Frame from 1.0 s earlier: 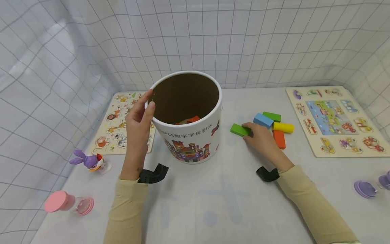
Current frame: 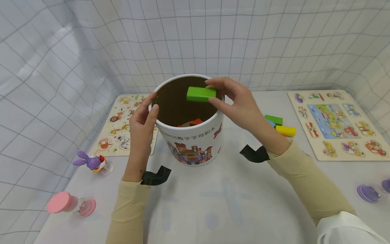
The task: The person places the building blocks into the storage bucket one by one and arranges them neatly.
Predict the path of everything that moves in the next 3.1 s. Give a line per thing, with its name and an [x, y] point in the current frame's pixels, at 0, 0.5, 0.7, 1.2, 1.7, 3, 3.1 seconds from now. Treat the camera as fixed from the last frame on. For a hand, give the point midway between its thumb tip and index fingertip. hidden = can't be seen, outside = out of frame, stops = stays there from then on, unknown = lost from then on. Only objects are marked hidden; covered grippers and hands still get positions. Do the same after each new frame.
green rectangular block: [201, 94] [202, 119] stops
red-orange rectangular block: hidden hidden hidden [281, 142] [273, 147] [187, 86] [185, 91]
right hand: [203, 93] [201, 93] [233, 100] [277, 140] [264, 147] [181, 88] [180, 90]

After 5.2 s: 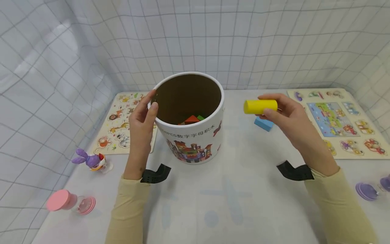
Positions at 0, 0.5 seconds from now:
yellow cylinder block: [260, 106] [191, 88]
right hand: [253, 107] [187, 88]

